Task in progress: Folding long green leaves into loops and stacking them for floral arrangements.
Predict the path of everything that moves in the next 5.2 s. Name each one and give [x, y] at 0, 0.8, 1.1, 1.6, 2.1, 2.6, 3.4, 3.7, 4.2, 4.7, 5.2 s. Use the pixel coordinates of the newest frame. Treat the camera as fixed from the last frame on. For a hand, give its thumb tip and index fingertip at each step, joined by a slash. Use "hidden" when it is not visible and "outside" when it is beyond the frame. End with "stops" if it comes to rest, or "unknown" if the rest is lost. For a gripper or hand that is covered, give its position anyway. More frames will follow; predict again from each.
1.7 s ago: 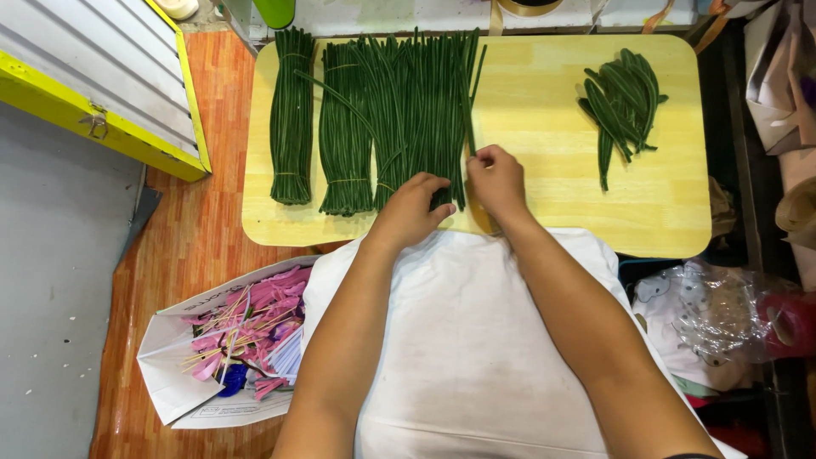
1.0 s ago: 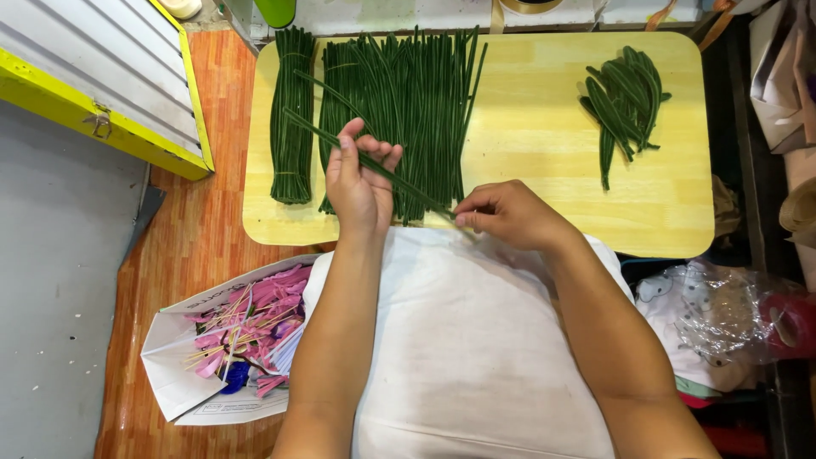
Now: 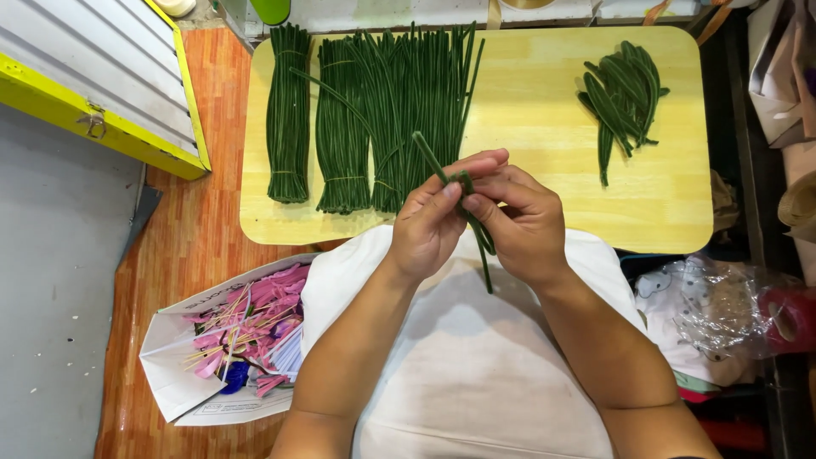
green pipe cleaner stems (pair): [462, 191] [454, 181] [438, 184] [443, 197] [416, 177] [408, 187] [412, 188] [398, 189] [390, 181] [406, 186] [444, 188]
left hand: [456, 183]/[490, 160] [453, 184]/[478, 195] [426, 168]/[449, 182] [433, 170]/[453, 186] [399, 153]/[418, 167] [366, 148]/[380, 162] [363, 148]/[372, 162] [345, 151]/[351, 152] [317, 154]/[330, 162] [333, 154]/[345, 173] [348, 157]/[363, 179]
right hand: [468, 194]/[464, 183] [463, 193]/[465, 196] [462, 192]/[453, 187] [447, 211]/[442, 184] [466, 191]/[451, 192] [466, 192]/[454, 189] [464, 181]/[463, 183] [420, 240]/[444, 172] [605, 186]/[613, 189] [471, 204]/[473, 201] [472, 197]/[469, 195]

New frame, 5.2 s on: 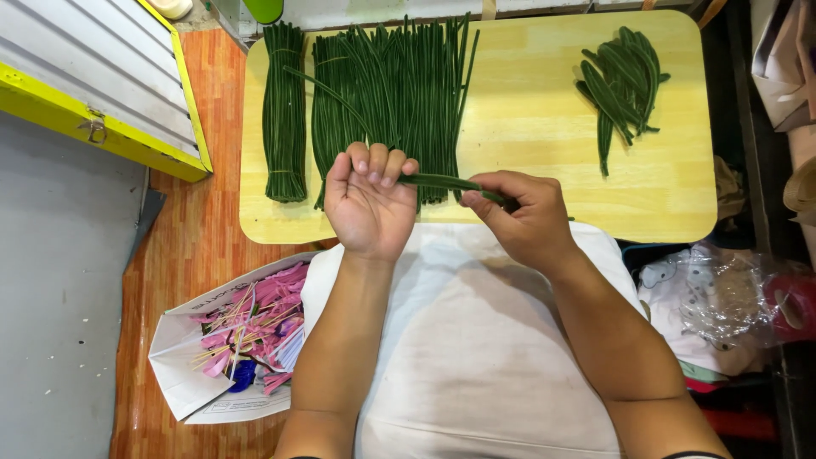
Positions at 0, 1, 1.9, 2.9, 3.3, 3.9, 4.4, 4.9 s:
green pipe cleaner stems (pair): [440, 182] [469, 197] [460, 181] [438, 169] [423, 151] [510, 235] [500, 208] [508, 209]
left hand: [342, 154]/[358, 176] [466, 214]/[470, 175] [457, 187]/[452, 189] [456, 182]/[463, 162] [361, 142]/[375, 135] [494, 214]/[493, 218] [497, 227]/[488, 233] [500, 224]/[499, 226]
right hand: [469, 191]/[465, 189] [478, 192]/[473, 194] [488, 187]/[486, 184] [488, 183]/[480, 186] [540, 149]/[545, 143] [523, 182]/[526, 164] [520, 178]/[500, 170] [535, 164]/[519, 167]

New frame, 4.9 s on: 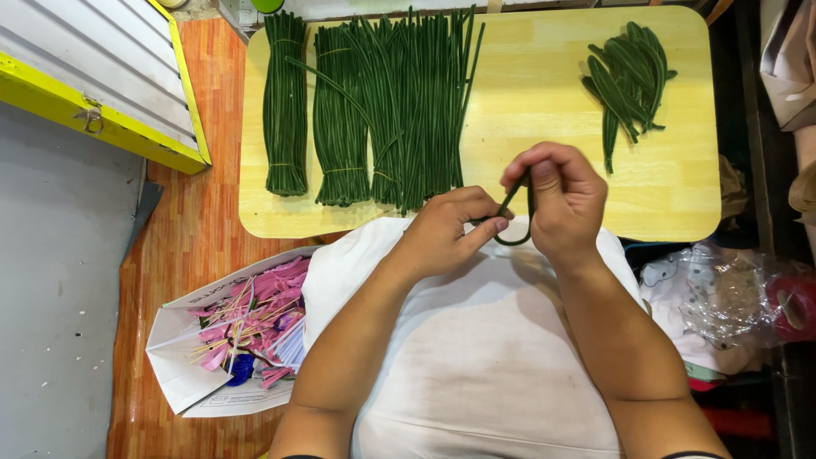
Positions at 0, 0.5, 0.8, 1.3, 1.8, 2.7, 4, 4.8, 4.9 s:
green pipe cleaner stems (pair): [513, 204] [572, 146] [635, 50] [593, 120] [487, 49] [475, 210] [422, 150] [473, 155] [474, 152]
left hand: [504, 219]/[503, 221] [502, 219]/[517, 188] [505, 122]/[529, 89] [531, 152]/[531, 145] [432, 109]/[431, 105] [476, 209]/[492, 190] [473, 164]/[476, 166] [496, 170]/[516, 173] [493, 165]/[514, 168]
right hand: [542, 158]/[525, 161] [671, 77]/[656, 70] outside [704, 60]/[714, 51] [566, 59]/[582, 34] [505, 184]/[498, 187] [488, 161]/[490, 166] [520, 171]/[517, 175] [524, 167]/[519, 170]

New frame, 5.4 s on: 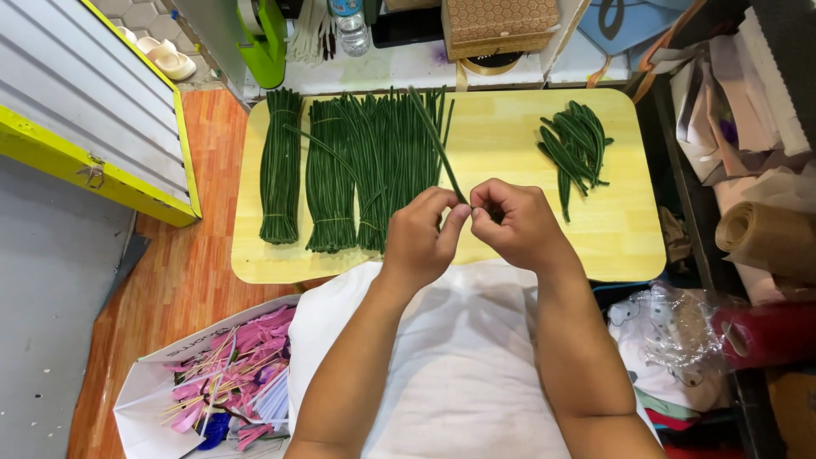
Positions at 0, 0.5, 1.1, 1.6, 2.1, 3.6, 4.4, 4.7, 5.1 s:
green pipe cleaner stems (pair): [449, 172] [475, 227] [455, 196] [451, 209] [446, 198] [449, 220] [441, 216] [430, 206] [413, 195]
left hand: [465, 204]/[462, 211] [467, 225]/[482, 228] [458, 219]/[453, 228] [437, 193]/[435, 200] [430, 186]/[433, 189] [420, 194]/[427, 186] [405, 187]/[409, 185] [390, 176]/[395, 176] [368, 171]/[373, 169]
right hand: [476, 212]/[477, 215] [484, 232]/[482, 238] [463, 218]/[460, 223] [451, 198]/[450, 198] [445, 201]/[442, 195] [445, 213]/[435, 212] [456, 224]/[447, 218] [460, 219]/[450, 217] [452, 204]/[442, 216]

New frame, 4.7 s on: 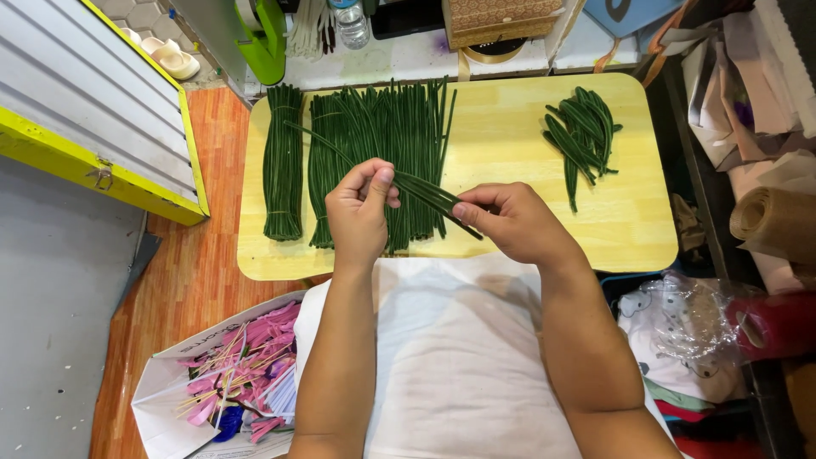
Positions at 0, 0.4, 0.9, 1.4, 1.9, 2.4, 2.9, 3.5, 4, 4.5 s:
green pipe cleaner stems (pair): [430, 198] [412, 188] [404, 185] [402, 187] [442, 132] [418, 146] [408, 147] [399, 173] [422, 205] [430, 204]
left hand: [387, 169]/[393, 169] [365, 164]/[370, 162] [355, 163]/[360, 159] [351, 162]/[356, 158] [376, 173]/[347, 140] [401, 224]/[468, 173] [394, 221]/[462, 157] [428, 191]/[431, 178] [422, 207]/[424, 207] [422, 204]/[427, 206]
right hand: [460, 210]/[450, 208] [452, 195]/[443, 208] [444, 198]/[436, 209] [448, 211]/[440, 210] [477, 174]/[471, 185] [466, 185]/[458, 199] [461, 182]/[468, 163] [452, 184]/[454, 182] [433, 203]/[427, 208] [453, 196]/[452, 193]

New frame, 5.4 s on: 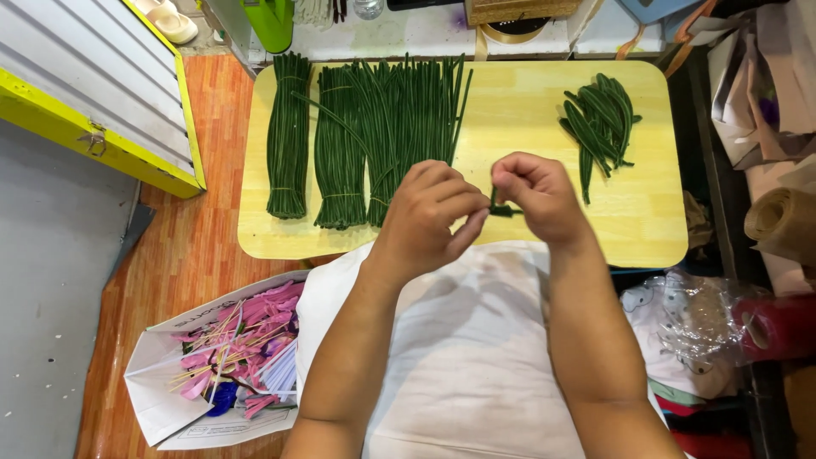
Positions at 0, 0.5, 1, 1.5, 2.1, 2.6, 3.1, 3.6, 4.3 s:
green pipe cleaner stems (pair): [497, 208] [445, 192] [434, 191] [440, 193] [424, 196] [420, 197] [429, 198] [419, 197] [418, 135]
left hand: [486, 206]/[484, 211] [444, 179]/[445, 181] [448, 184]/[450, 185] [447, 183]/[446, 186] [434, 192]/[434, 197] [434, 194]/[434, 201] [439, 192]/[437, 194] [431, 193]/[430, 198] [468, 169]/[462, 158]
right hand: [493, 174]/[491, 182] [452, 179]/[459, 184] [457, 176]/[453, 190] [449, 180]/[456, 185] [442, 191]/[445, 190] [444, 188]/[440, 184] [448, 192]/[442, 192] [441, 195]/[439, 193] [474, 158]/[471, 153]

